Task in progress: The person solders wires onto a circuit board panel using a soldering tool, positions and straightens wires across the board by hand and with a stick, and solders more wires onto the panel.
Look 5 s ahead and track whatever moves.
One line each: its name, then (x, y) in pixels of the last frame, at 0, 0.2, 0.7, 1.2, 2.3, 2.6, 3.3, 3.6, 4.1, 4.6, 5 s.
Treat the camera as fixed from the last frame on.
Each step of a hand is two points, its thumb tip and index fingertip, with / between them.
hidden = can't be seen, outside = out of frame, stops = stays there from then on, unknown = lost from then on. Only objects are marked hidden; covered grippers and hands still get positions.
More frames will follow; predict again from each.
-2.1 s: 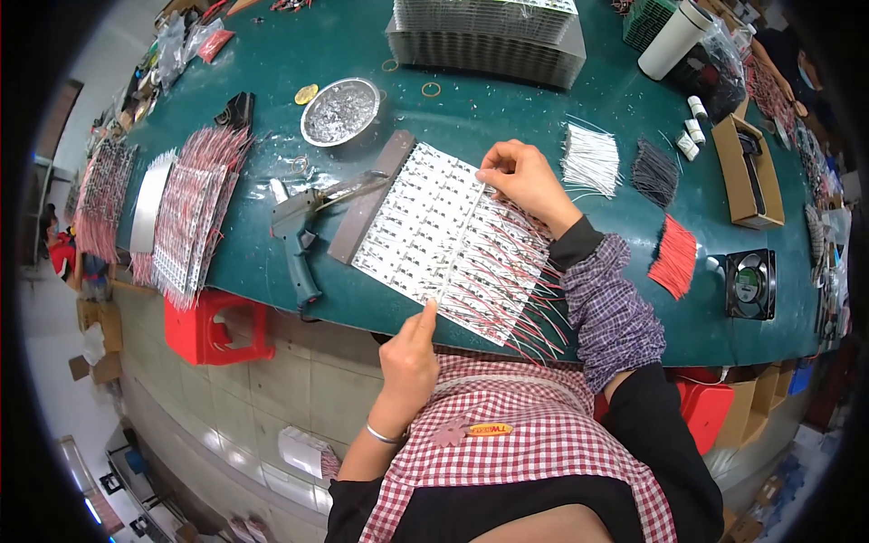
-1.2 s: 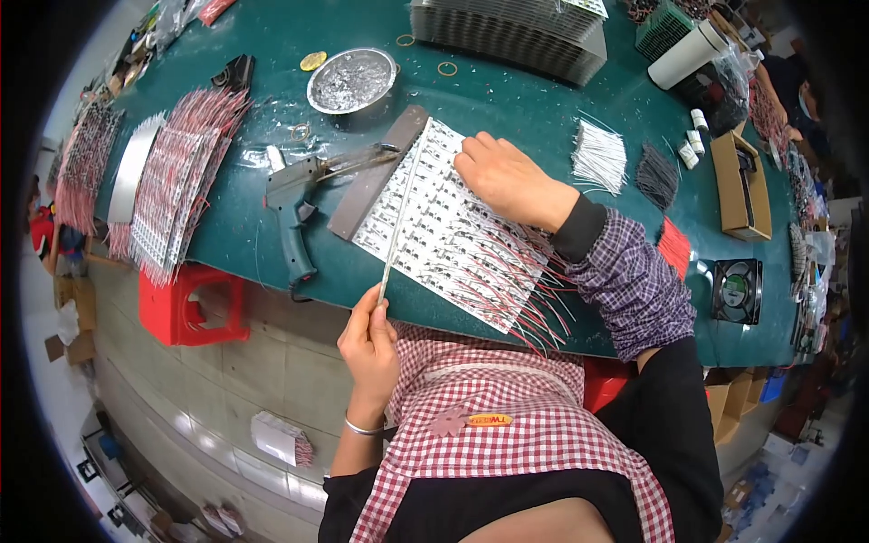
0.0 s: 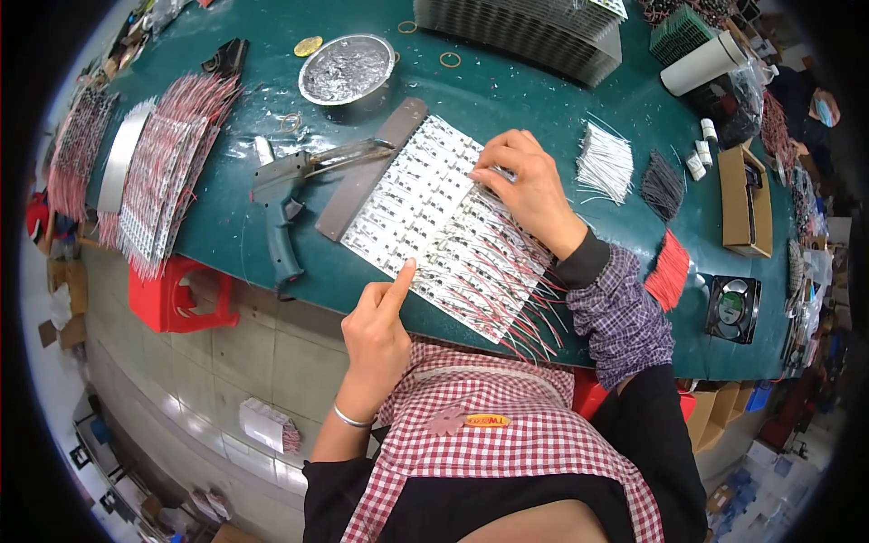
thin pale stick: (444, 224) (449, 224) (450, 227) (255, 191) (249, 170) (244, 159) (230, 185) stops
teal soldering gun: (281, 181) (281, 181) (281, 181) (281, 181) (281, 181) (278, 177) (162, 204) (182, 191) (218, 170) (288, 163) (300, 173)
small bunch of white wires: hidden hidden hidden hidden hidden hidden hidden hidden hidden (613, 146) (582, 152)
left hand: (390, 303)/(413, 261) (392, 307)/(418, 260) (396, 313)/(422, 252) (284, 307)/(269, 268) (261, 236)/(245, 220) (274, 228)/(249, 210) (200, 228)/(206, 198) (90, 269)/(92, 248) (211, 219)/(233, 175) (267, 205)/(311, 168) (302, 235)/(334, 185)
right hand: (477, 177)/(481, 172) (477, 181)/(483, 174) (477, 182)/(486, 177) (460, 252)/(473, 188) (418, 279)/(418, 217) (435, 281)/(432, 223) (603, 196)/(610, 162) (604, 159)/(604, 145) (605, 159)/(606, 155) (625, 159)/(618, 145) (559, 162)/(556, 156)

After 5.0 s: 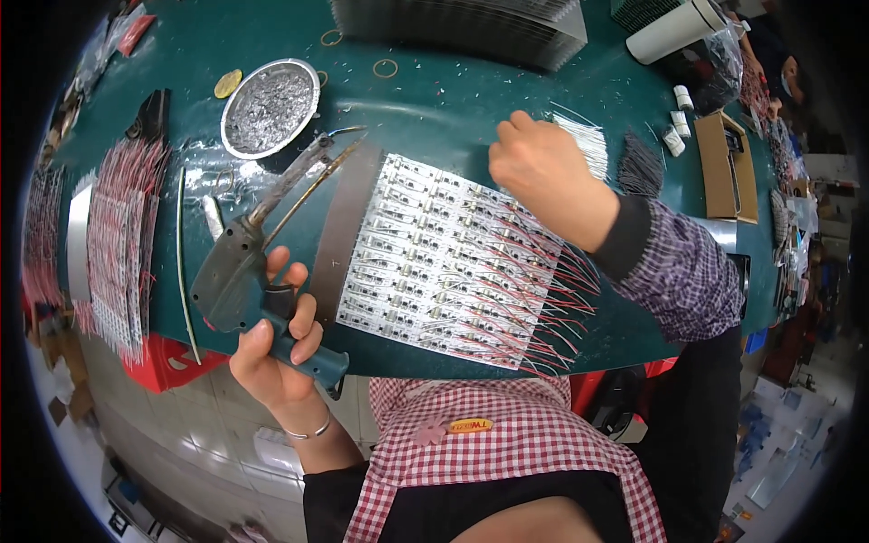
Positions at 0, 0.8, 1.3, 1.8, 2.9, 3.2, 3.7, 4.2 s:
teal soldering gun: (235, 269) (364, 275) (387, 269) hidden (388, 268) (359, 273) (268, 273) (366, 289)
small bunch of white wires: (548, 155) (470, 187) (468, 189) hidden (467, 188) (466, 188) (470, 185) (464, 206)
left hand: (259, 323)/(280, 250) (393, 312)/(367, 283) (411, 308)/(395, 296) unknown
right hand: (524, 170)/(519, 165) (500, 200)/(476, 185) (502, 201)/(477, 186) unknown

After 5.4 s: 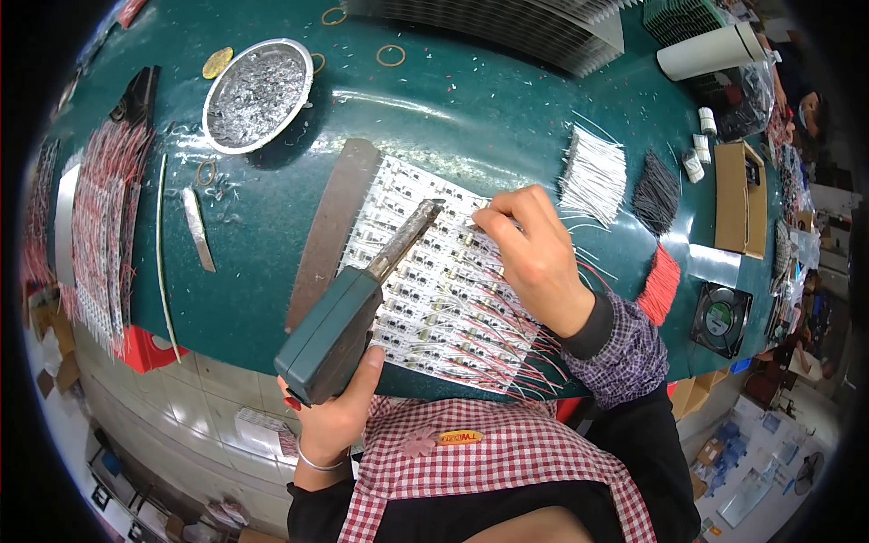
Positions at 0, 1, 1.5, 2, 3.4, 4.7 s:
teal soldering gun: (341, 315) (362, 328) (353, 329) (357, 328) (329, 332) (353, 339)
small bunch of white wires: (472, 219) (461, 232) (463, 231) (466, 232) (500, 235) (457, 245)
left hand: (368, 354)/(350, 322) (387, 364)/(374, 356) (375, 366)/(359, 337) (380, 365)/(366, 337) (359, 366)/(340, 338) (380, 372)/(366, 360)
right hand: (501, 239)/(483, 218) (496, 250)/(475, 229) (496, 252)/(476, 230) (500, 251)/(478, 232) (537, 248)/(523, 231) (493, 264)/(470, 247)

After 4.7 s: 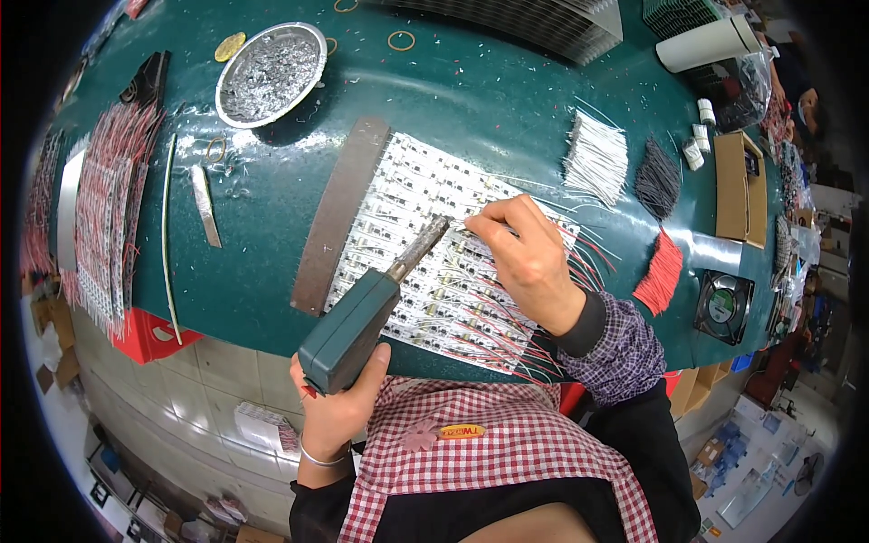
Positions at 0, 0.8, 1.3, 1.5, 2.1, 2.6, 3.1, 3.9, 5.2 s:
teal soldering gun: (358, 315) (347, 319) (347, 326) (351, 330) (347, 333) (338, 337) (345, 346) (345, 345) (344, 356)
small bunch of white wires: (464, 223) (465, 224) (459, 234) (457, 235) (456, 236) (461, 245) (449, 251) (450, 251) (442, 265)
left hand: (385, 349)/(371, 338) (369, 355)/(356, 326) (368, 361)/(350, 329) (376, 362)/(363, 346) (378, 367)/(364, 353) (362, 370)/(345, 340) (370, 377)/(351, 346) (372, 374)/(363, 369) (367, 387)/(351, 359)
right hand: (499, 242)/(477, 223) (499, 243)/(478, 222) (488, 250)/(474, 233) (488, 252)/(473, 234) (487, 256)/(470, 235) (487, 262)/(475, 242) (481, 269)/(464, 252) (475, 272)/(462, 251) (477, 281)/(454, 265)

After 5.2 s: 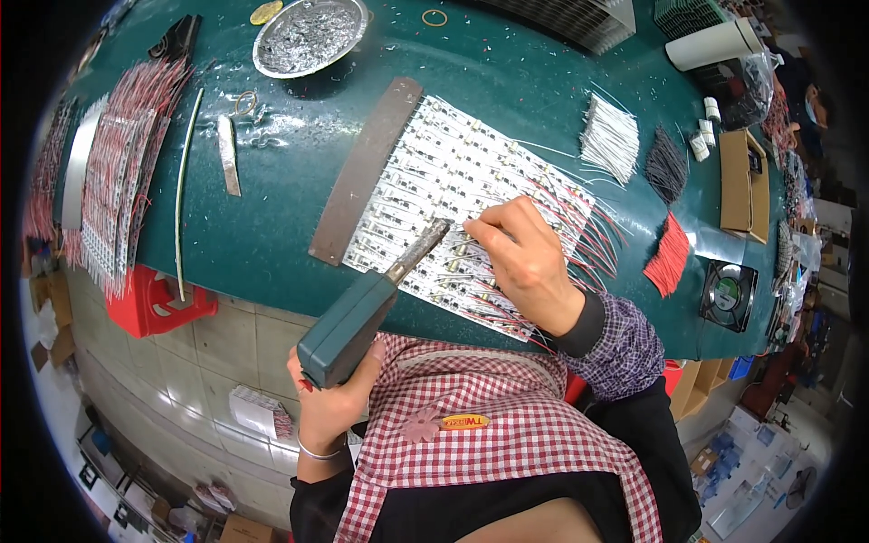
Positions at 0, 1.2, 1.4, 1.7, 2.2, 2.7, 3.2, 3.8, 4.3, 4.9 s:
teal soldering gun: (357, 315) (342, 325) (347, 327) (353, 327) (342, 330) (341, 337) (348, 342) (329, 345) (336, 352) (339, 353)
small bunch of white wires: (463, 227) (456, 238) (456, 240) (457, 239) (457, 238) (452, 251) (450, 252) (449, 254) (443, 267) (442, 267)
left hand: (378, 350)/(364, 319) (369, 356)/(358, 342) (369, 358)/(362, 347) (376, 358)/(368, 352) (366, 363)/(356, 341) (366, 368)/(356, 357) (371, 371)/(361, 362) (359, 375)/(347, 360) (360, 382)/(354, 372) (363, 384)/(355, 374)
right hand: (495, 246)/(476, 225) (489, 253)/(465, 238) (489, 256)/(467, 240) (489, 256)/(469, 241) (489, 257)/(469, 240) (483, 262)/(460, 252) (486, 263)/(458, 251) (478, 270)/(462, 254) (474, 274)/(453, 267) (475, 276)/(450, 267)

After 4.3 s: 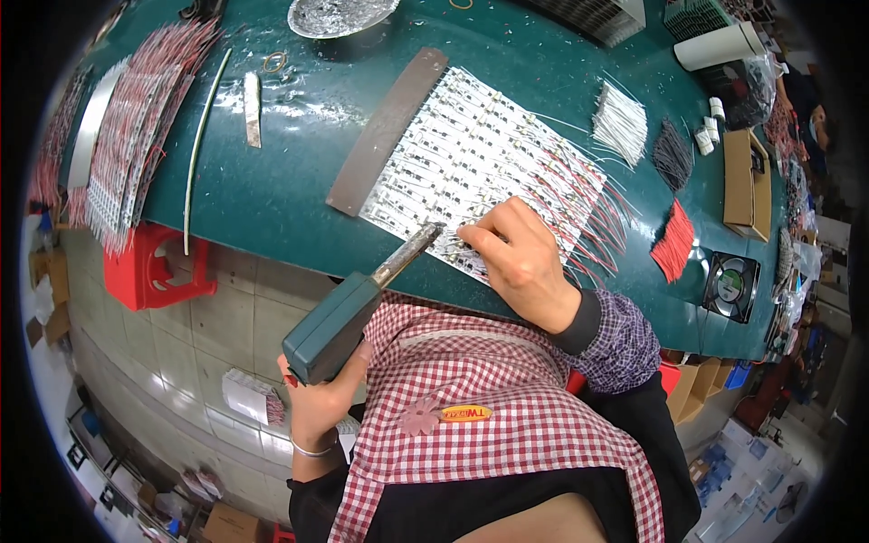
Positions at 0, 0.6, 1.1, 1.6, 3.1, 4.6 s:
teal soldering gun: (342, 314) (345, 316) (332, 322) (335, 328) (332, 329) (311, 312)
left hand: (365, 347)/(359, 337) (368, 350)/(360, 340) (360, 357)/(350, 343) (359, 359)/(352, 348) (357, 363)/(343, 340) (350, 344)/(332, 317)
right hand: (488, 243)/(468, 231) (489, 245)/(466, 231) (483, 248)/(465, 237) (477, 251)/(459, 239) (479, 253)/(461, 244) (475, 262)/(463, 252)

